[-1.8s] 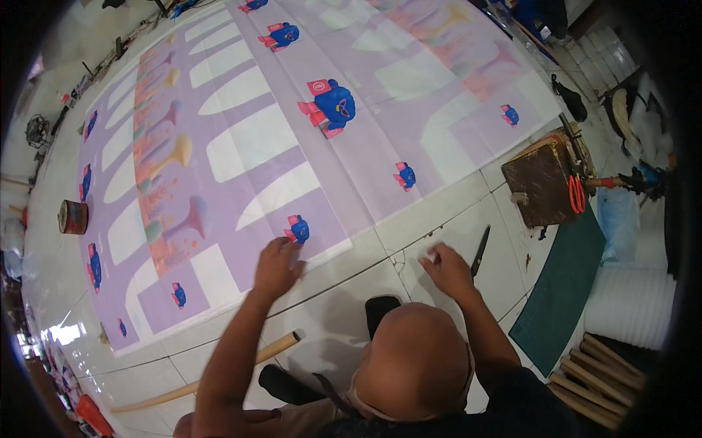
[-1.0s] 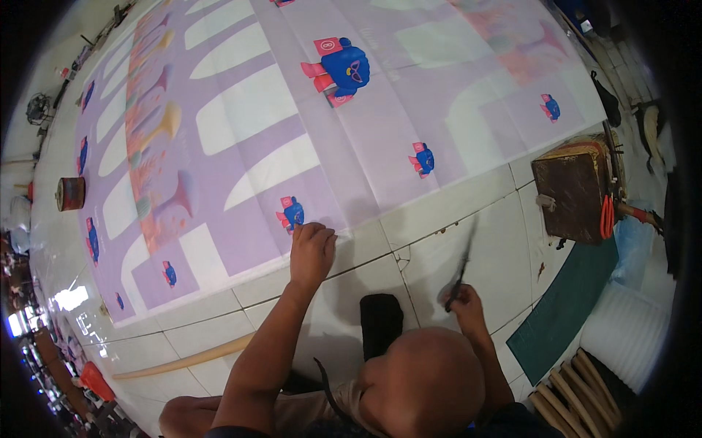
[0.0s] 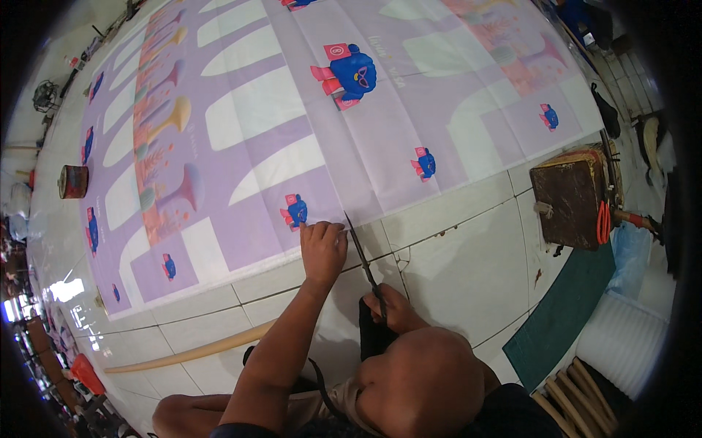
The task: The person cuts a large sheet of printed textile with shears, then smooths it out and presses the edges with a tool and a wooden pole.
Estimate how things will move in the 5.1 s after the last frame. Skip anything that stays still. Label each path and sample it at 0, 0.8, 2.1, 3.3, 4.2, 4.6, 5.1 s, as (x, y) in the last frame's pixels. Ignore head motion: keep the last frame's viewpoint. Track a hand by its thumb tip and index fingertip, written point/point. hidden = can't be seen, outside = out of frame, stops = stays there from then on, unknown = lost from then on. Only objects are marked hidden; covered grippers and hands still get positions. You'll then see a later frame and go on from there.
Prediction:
large black shears: (366, 267) (364, 263) (351, 224) (340, 206) (339, 202) (331, 175) (318, 140)
left hand: (342, 233)/(341, 228) (343, 233)/(345, 230) (343, 234)/(344, 231) (343, 254)/(341, 232) (356, 255)/(348, 228) stops
right hand: (366, 296)/(374, 307) (360, 292)/(369, 300) (348, 256)/(361, 268) (338, 232)/(350, 245) (341, 226)/(346, 245) (327, 200)/(343, 218) (312, 163)/(330, 188)

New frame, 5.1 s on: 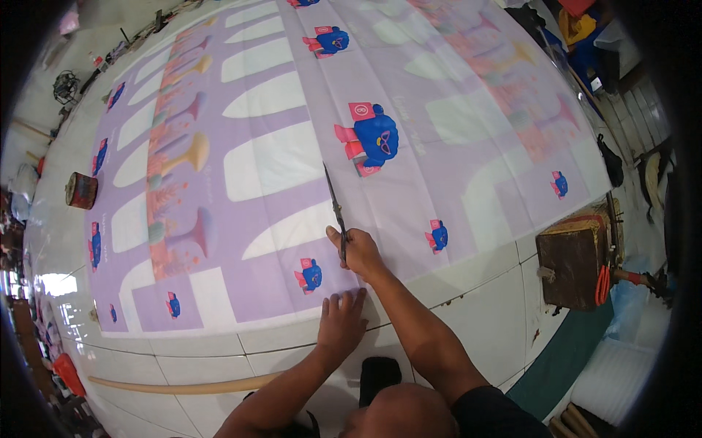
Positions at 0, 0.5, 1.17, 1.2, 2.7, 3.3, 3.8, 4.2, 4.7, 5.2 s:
large black shears: (337, 209) (323, 168) (310, 115) (309, 113) (308, 115) (303, 95) (294, 64) (287, 46) (284, 38) (285, 37)
left hand: (363, 321)/(359, 291) (366, 325)/(361, 294) (367, 328)/(363, 296) (367, 328)/(363, 296) (329, 180)/(304, 159) (333, 188)/(308, 168) (334, 187)/(310, 170) (334, 190)/(311, 172) (335, 192)/(309, 172) (285, 66)/(269, 53)
right hand: (328, 228)/(342, 253) (313, 183)/(328, 207) (298, 126)/(316, 145) (297, 123)/(315, 142) (301, 129)/(313, 144) (295, 107)/(307, 121) (286, 74)/(299, 87) (280, 52)/(291, 65) (275, 42)/(287, 54) (277, 41)/(286, 55)

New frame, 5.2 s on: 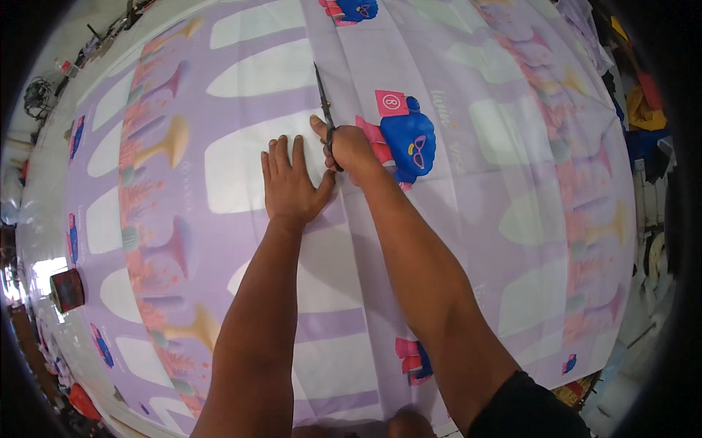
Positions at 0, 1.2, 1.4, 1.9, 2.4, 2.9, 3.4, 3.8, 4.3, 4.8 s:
large black shears: (326, 109) (317, 65) (317, 66) (308, 30) (301, 9) outside outside outside outside (460, 87)
left hand: (324, 174)/(294, 138) (340, 193)/(303, 150) (341, 194)/(304, 152) unknown
right hand: (310, 118)/(326, 150) (304, 78)/(321, 102) (305, 79)/(321, 102) (293, 36)/(308, 56) (289, 14)/(303, 30) outside/(297, 6) outside/(299, 4) outside outside/(297, 5) (422, 122)/(436, 112)

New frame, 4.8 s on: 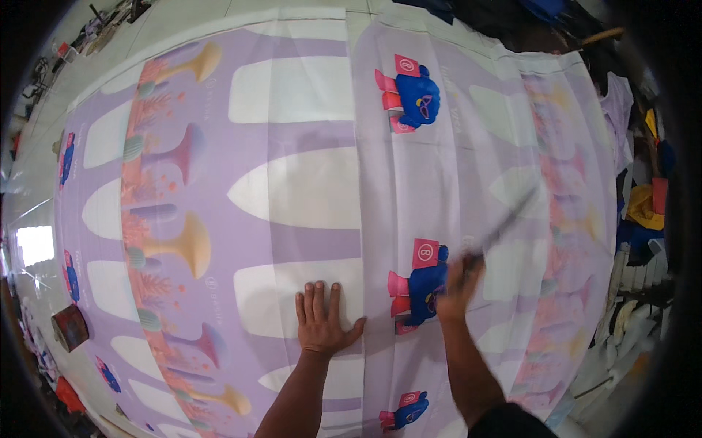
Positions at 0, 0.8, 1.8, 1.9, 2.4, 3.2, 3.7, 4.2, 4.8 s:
large black shears: (491, 239) (437, 347) outside outside (433, 420) hidden hidden outside outside
long lilac printed fabric sheet: (494, 246) (494, 246) (494, 246) (494, 246) (494, 246) (494, 246) (494, 246) (487, 274) (521, 261)
left hand: (362, 319)/(337, 285) (357, 311)/(337, 277) outside outside outside outside outside outside outside
right hand: (445, 266)/(461, 254) (423, 367)/(451, 362) outside outside (406, 433)/(417, 428) outside outside/(432, 437) (394, 434)/(396, 428) (551, 437)/(546, 427)

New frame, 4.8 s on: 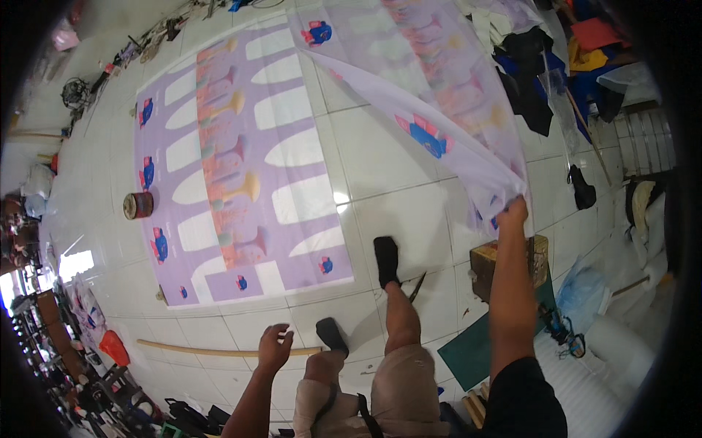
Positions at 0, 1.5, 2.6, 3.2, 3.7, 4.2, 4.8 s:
long lilac printed fabric sheet: (439, 99) (423, 39) (200, 75) (102, 113) (170, 200) (244, 191) (242, 188)
left hand: (291, 333)/(288, 326) (224, 432)/(230, 437) (71, 293)/(74, 291) (64, 186)/(66, 183) (107, 180)/(111, 175) (169, 172)/(175, 164) (165, 153)/(168, 153)
right hand: (519, 189)/(510, 186) (347, 103)/(390, 85) (100, 204)/(108, 194) unknown

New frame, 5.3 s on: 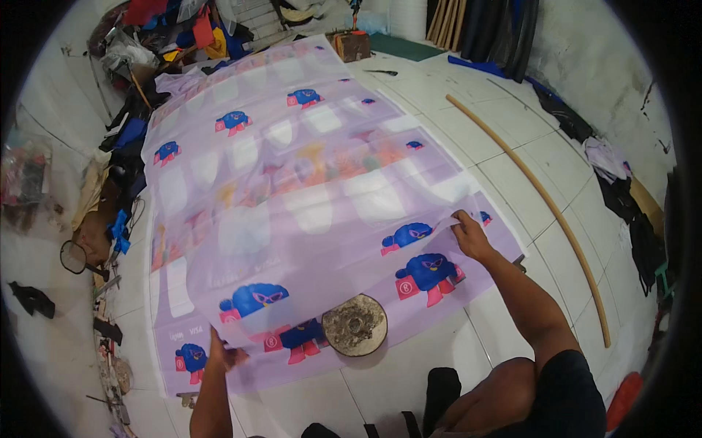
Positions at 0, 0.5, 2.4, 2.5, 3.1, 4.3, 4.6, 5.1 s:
long lilac printed fabric sheet: (285, 159) (233, 157) (294, 162) (292, 154) (302, 175) (291, 178) (308, 181) (267, 169)
left hand: (215, 323)/(236, 329) (164, 273)/(171, 264) (145, 328)/(152, 325) (147, 334)/(154, 331) (207, 359)/(200, 365) (202, 355)/(192, 351) (212, 348)/(196, 359) (188, 358)/(171, 361)
right hand: (454, 225)/(452, 219) (485, 209)/(485, 206) (492, 218)/(488, 207) (490, 222)/(487, 211) (511, 260)/(508, 251) (500, 268)/(502, 261) (508, 270)/(509, 265) (496, 257)/(497, 253)

